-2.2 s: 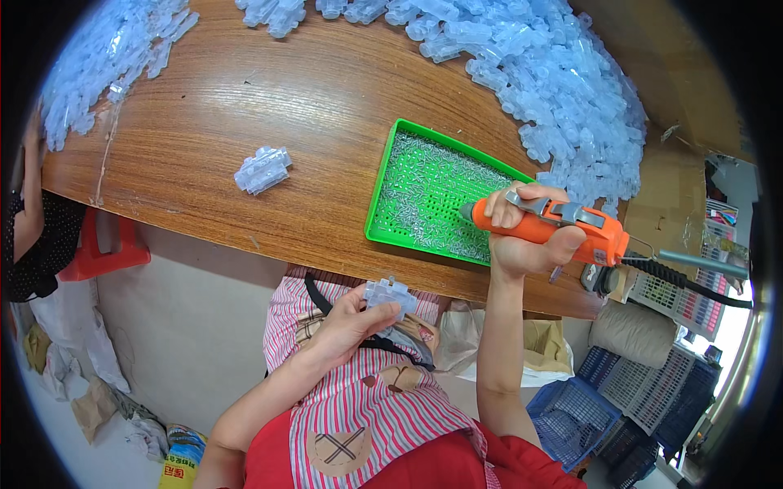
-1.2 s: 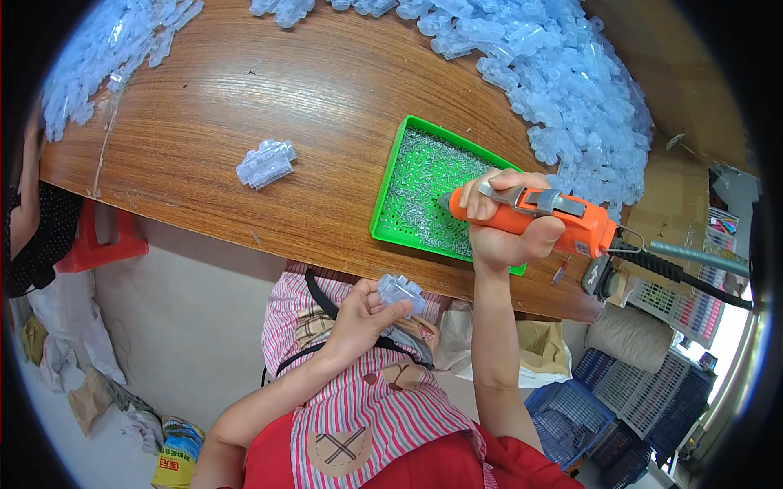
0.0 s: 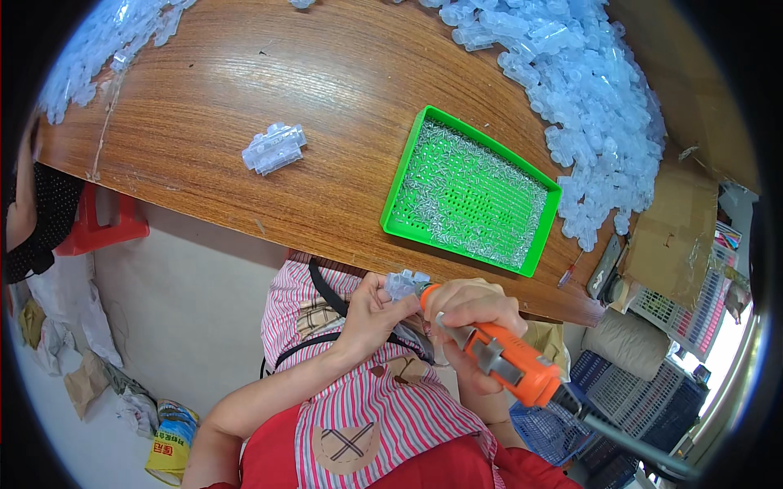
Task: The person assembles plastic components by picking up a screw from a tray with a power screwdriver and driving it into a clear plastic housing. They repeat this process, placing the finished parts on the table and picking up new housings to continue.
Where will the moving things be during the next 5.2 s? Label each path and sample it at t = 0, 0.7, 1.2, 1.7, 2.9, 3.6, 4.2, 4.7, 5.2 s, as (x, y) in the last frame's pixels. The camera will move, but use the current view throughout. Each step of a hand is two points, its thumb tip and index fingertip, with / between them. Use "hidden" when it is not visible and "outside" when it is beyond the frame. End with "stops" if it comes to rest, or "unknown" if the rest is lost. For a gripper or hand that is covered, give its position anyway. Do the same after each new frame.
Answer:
orange power screwdriver: (495, 348) (572, 243) (563, 240) (531, 356) (470, 350) (631, 215) (661, 165) stops
clear plastic housing: (407, 287) (404, 296) (406, 297) (409, 293) (401, 294) (421, 301) (440, 276) (485, 271) (487, 284)
left hand: (410, 297)/(399, 282) (408, 298)/(409, 286) (409, 298)/(413, 286) (415, 300)/(417, 287) (408, 300)/(412, 288) (416, 329)/(431, 284) (438, 298)/(444, 218) (445, 287)/(445, 229) (445, 308)/(452, 224)
right hand: (482, 410)/(451, 317) (599, 270)/(541, 201) (592, 266)/(531, 202) (532, 400)/(502, 327) (460, 414)/(435, 319) (610, 191)/(596, 155) (500, 296)/(529, 232) (496, 297)/(520, 237) (496, 322)/(509, 250)

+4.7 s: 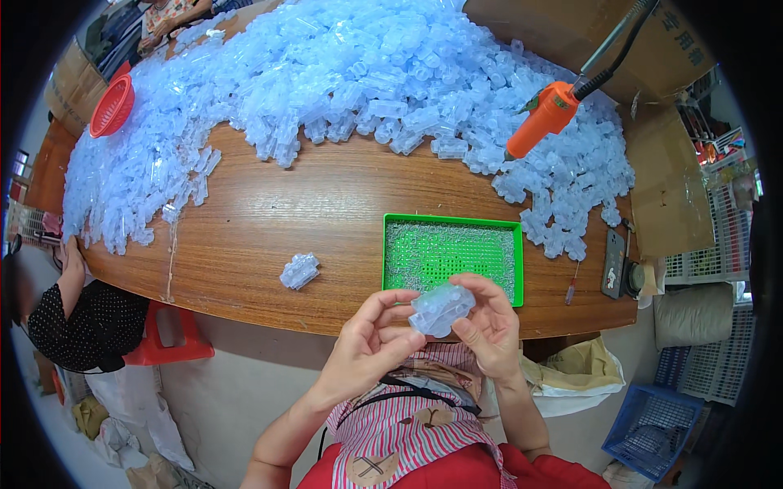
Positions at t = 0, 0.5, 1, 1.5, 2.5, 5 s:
clear plastic housing: (442, 309) (440, 316) (431, 307) (419, 316) (443, 293) hidden
left hand: (411, 327)/(409, 291) (413, 340)/(400, 285) (411, 335)/(383, 281) (405, 322)/(378, 275) (297, 283)/(284, 249) unknown
right hand: (455, 324)/(460, 277) (455, 340)/(457, 289) (444, 335)/(449, 290) (436, 317)/(432, 311) (469, 292)/(450, 294) (467, 377)/(465, 381)

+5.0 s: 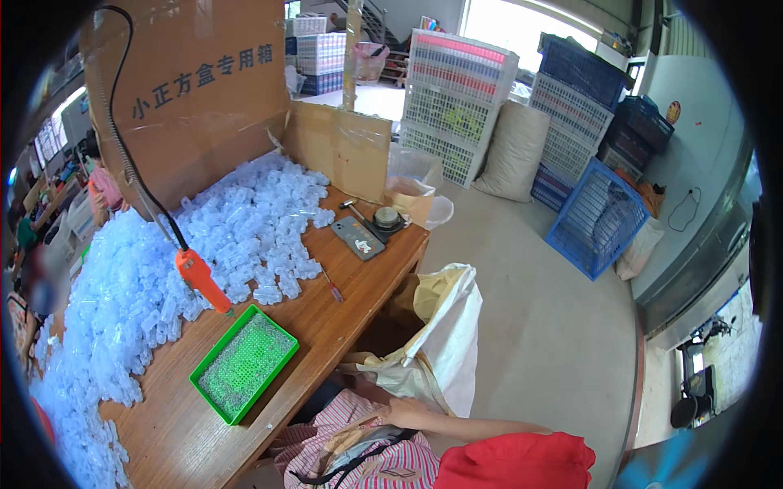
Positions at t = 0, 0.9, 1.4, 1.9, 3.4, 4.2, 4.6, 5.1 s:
right hand: (379, 408)/(388, 410) (345, 389)/(351, 394) (250, 432)/(123, 371) unknown

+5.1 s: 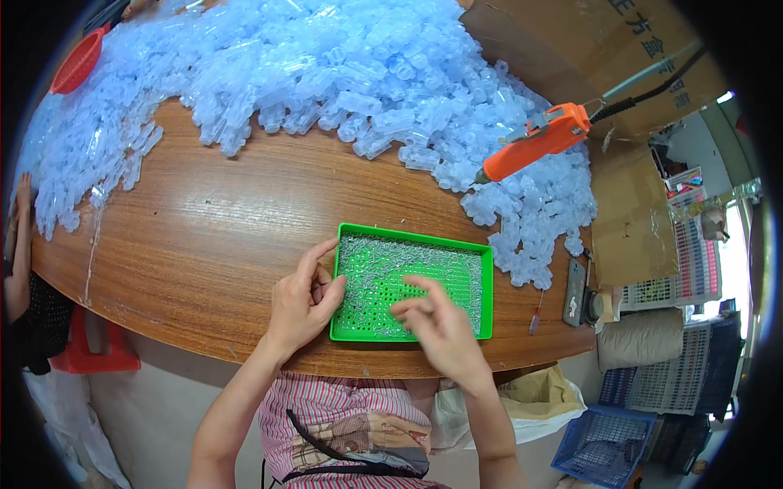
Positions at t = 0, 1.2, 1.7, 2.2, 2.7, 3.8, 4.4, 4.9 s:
left hand: (340, 281)/(332, 241) (248, 70)/(237, 57) (279, 127)/(279, 103) (262, 210)/(267, 163) (248, 211)/(243, 155) (249, 207)/(238, 150) unknown
right hand: (419, 303)/(419, 276) (491, 335)/(501, 320) (504, 299)/(520, 284) (476, 92)/(496, 78) (397, 74)/(426, 63) (435, 115)/(438, 99) unknown

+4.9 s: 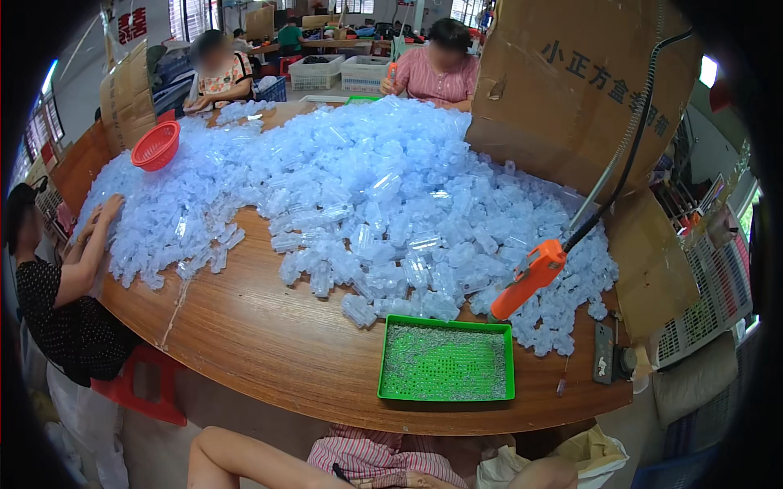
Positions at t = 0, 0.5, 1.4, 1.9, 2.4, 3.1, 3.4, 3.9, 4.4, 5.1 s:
orange power screwdriver: (529, 279) (529, 279) (529, 279) (529, 279) (529, 279) (515, 231) (505, 267) (505, 354) (500, 362) (515, 395)
clear plastic housing: (358, 311) (357, 308) (418, 401) (428, 395) (427, 403) (435, 412) (435, 415) (442, 416) stops
left hand: outside (358, 317)/(348, 286) (412, 429)/(415, 352) (429, 419)/(434, 358) (433, 425)/(440, 387) (437, 424)/(440, 398) (432, 420)/(433, 400) (431, 420)/(436, 401) (428, 421)/(434, 400) (436, 416)/(436, 400)

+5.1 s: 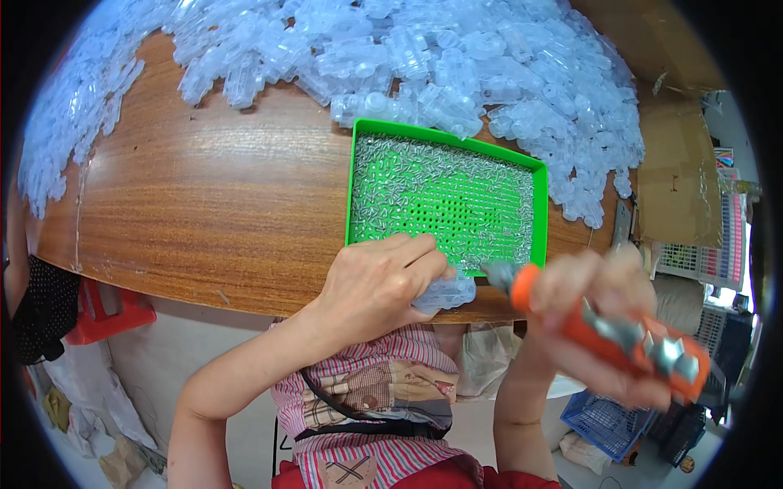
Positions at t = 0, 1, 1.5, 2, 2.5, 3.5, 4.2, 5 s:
orange power screwdriver: (608, 333) (535, 401) (613, 350) (635, 238) (628, 259) (587, 251) (578, 264) (554, 395)
clear plastic housing: (444, 291) (446, 289) (444, 289) (246, 182) (210, 171) stops
clear plastic housing: hidden hidden hidden hidden (344, 66) (427, 295) stops
left hand: (432, 297)/(436, 273) (439, 294)/(438, 273) (437, 297)/(434, 273) (254, 198)/(237, 136) (348, 83)/(323, 40) (424, 318)/(431, 273) (417, 311)/(431, 268) (406, 302)/(429, 272)
right hand: (656, 421)/(613, 307) (484, 416)/(514, 399) (668, 428)/(616, 308) (671, 221)/(599, 204) (679, 288)/(584, 220) (636, 288)/(539, 205) (632, 306)/(538, 218) outside/(531, 377)

